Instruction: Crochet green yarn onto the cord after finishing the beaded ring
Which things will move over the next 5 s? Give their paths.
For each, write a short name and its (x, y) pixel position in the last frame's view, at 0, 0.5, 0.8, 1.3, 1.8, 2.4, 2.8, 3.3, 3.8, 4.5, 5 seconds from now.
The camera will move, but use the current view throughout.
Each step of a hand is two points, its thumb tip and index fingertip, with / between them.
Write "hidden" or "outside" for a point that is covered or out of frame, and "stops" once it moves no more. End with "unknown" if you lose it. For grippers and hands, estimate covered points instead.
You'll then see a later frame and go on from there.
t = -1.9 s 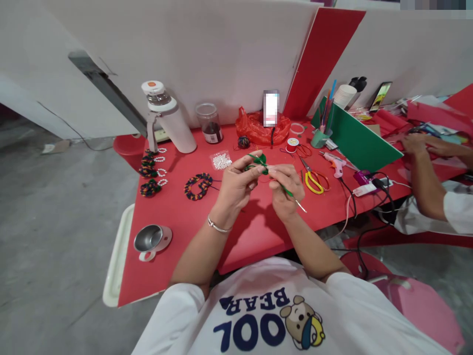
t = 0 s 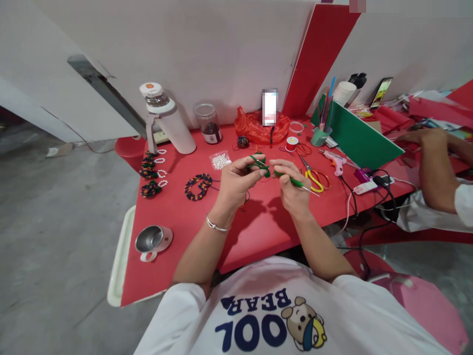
green-handled crochet hook: (292, 180) (292, 178) (291, 178) (291, 177) (290, 176) (290, 177) (287, 180) (283, 193) (252, 191) (261, 173) (263, 172)
small green crochet piece: (267, 174) (266, 172) (263, 171) (262, 169) (261, 167) (261, 167) (258, 166) (245, 176) (230, 171) (229, 160) (230, 164)
left hand: (270, 174)/(264, 158) (264, 170)/(262, 159) (261, 168)/(259, 158) (257, 167)/(256, 158) (257, 165)/(255, 158) (255, 165)/(256, 158) (252, 163)/(253, 159) (243, 171)/(240, 162) (228, 158)/(222, 140) (224, 159)/(222, 145) (226, 160)/(225, 151)
right hand: (279, 177)/(273, 169) (283, 175)/(275, 169) (285, 176)/(274, 171) (285, 174)/(273, 172) (282, 172)/(272, 169) (280, 173)/(270, 170) (274, 177)/(266, 172) (266, 185)/(253, 180) (239, 180)/(223, 172) (242, 174)/(228, 173) (244, 178)/(229, 170)

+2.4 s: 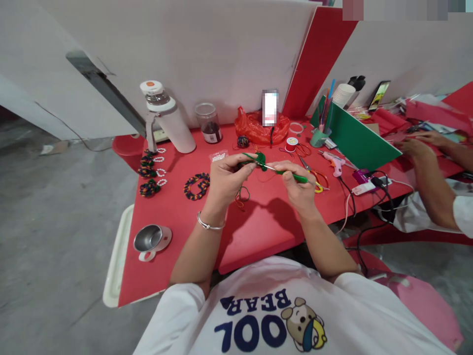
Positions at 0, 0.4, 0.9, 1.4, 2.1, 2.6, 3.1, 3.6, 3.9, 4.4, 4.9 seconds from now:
green-handled crochet hook: (293, 177) (290, 179) (287, 192) (256, 190) (263, 172) (266, 172) (272, 166) (272, 161) (272, 161) (278, 167) (279, 167)
small green crochet piece: (263, 167) (261, 166) (248, 175) (234, 170) (232, 159) (233, 163) (234, 164) (238, 163) (239, 167) (237, 172) (234, 178)
left hand: (258, 164)/(259, 158) (255, 162)/(256, 158) (247, 170)/(244, 160) (232, 156)/(226, 139) (227, 158)/(225, 144) (229, 159)/(228, 150) (231, 159)/(231, 149) (239, 160)/(237, 143) (240, 163)/(238, 141) (238, 172)/(247, 148) (236, 177)/(251, 159)
right hand: (282, 172)/(273, 169) (277, 176)/(269, 171) (270, 184)/(257, 179) (243, 179)/(228, 170) (244, 173)/(231, 172) (247, 177)/(233, 168) (255, 168)/(245, 164) (264, 158)/(254, 158) (263, 161)/(254, 158) (267, 176)/(259, 169) (273, 171)/(264, 170)

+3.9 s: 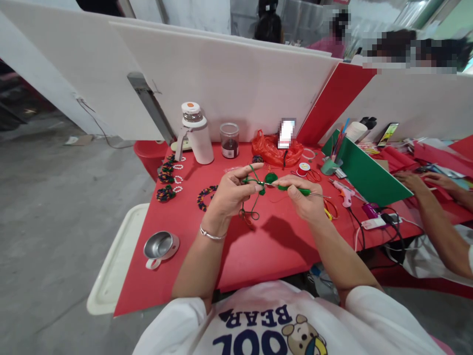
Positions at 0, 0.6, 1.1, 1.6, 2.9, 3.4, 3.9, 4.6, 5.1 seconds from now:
green-handled crochet hook: (295, 189) (301, 196) (302, 196) (290, 194) (268, 164) (273, 162) (263, 163) (281, 185) (279, 184)
small green crochet piece: (262, 189) (259, 194) (257, 199) (268, 190) (249, 171) (252, 171) (246, 169) (264, 186) (267, 182)
left hand: (265, 187)/(263, 165) (263, 195)/(271, 173) (259, 199)/(274, 184) (275, 191)/(275, 174) (247, 172)/(251, 175) (244, 171)/(250, 175) (246, 166)/(243, 169) (266, 181)/(265, 180) (268, 177)/(264, 175)
right hand: (287, 188)/(278, 184) (290, 203)/(282, 195) (296, 199)/(287, 196) (285, 192)/(278, 187) unknown

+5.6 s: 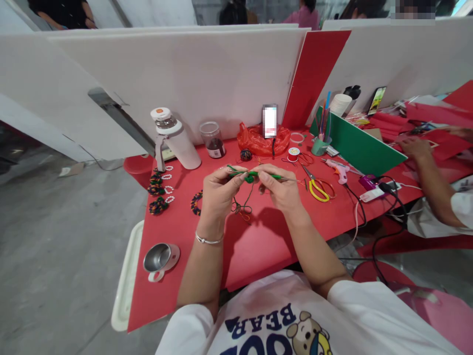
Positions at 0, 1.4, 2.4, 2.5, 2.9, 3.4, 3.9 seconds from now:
green-handled crochet hook: (269, 177) (271, 188) (280, 182) (281, 183) (282, 184) (284, 187) (286, 183)
right hand: (259, 174)/(253, 170) (255, 183)/(251, 181) (268, 180)/(264, 176) (270, 180)/(265, 176) (271, 185)/(265, 180) (270, 187)/(267, 182) (272, 182)/(268, 177)

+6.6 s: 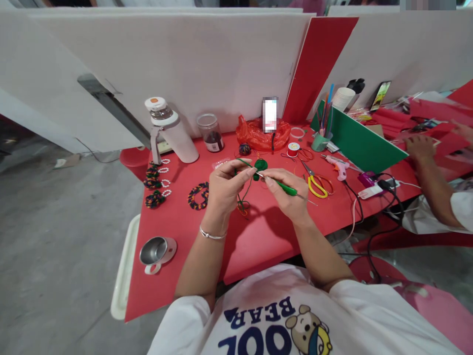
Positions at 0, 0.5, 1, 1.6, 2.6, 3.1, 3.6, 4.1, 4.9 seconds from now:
green-handled crochet hook: (284, 186) (286, 185) (286, 183) (285, 184) (276, 194) (276, 201) (274, 206) (276, 201) (283, 196)
left hand: (258, 169)/(250, 163) (254, 164)/(248, 164) (254, 166)/(249, 164) (253, 167)/(251, 164) (250, 169)/(256, 167) (250, 172)/(253, 171) (252, 173)/(253, 172) (255, 172)/(255, 173) (259, 178)/(256, 163)
right hand: (268, 179)/(260, 175) (270, 178)/(262, 174) (271, 176)/(265, 172) (270, 176)/(263, 173) (264, 181)/(252, 175) (263, 190)/(253, 179) (263, 193)/(255, 180) (265, 190)/(258, 178) (263, 193)/(259, 188)

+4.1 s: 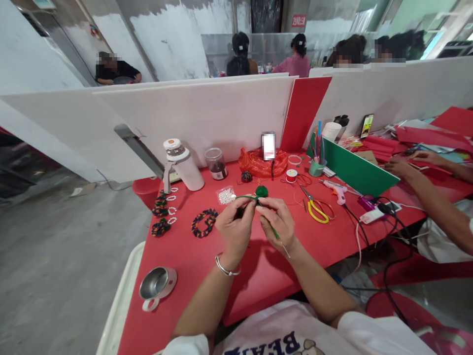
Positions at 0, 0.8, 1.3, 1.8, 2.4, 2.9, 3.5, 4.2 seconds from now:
green-handled crochet hook: (272, 229) (278, 224) (280, 228) (280, 227) (287, 222) (288, 222) (290, 220) (280, 229)
small green crochet piece: (257, 201) (254, 211) (258, 207) (255, 211) (259, 211) (257, 211) (256, 210) (258, 205)
left hand: (252, 201)/(253, 202) (256, 208)/(253, 193) (258, 205)/(254, 192) (255, 200)/(254, 192) (256, 202)/(256, 193) (259, 208)/(256, 193) (255, 208)/(254, 193) (252, 205)/(257, 200)
right hand: (262, 218)/(255, 207) (260, 221)/(255, 217) (264, 221)/(257, 211) (263, 222)/(255, 217) (275, 223)/(264, 219) (277, 222)/(266, 217) (278, 219)/(267, 217) (267, 222)/(257, 215)

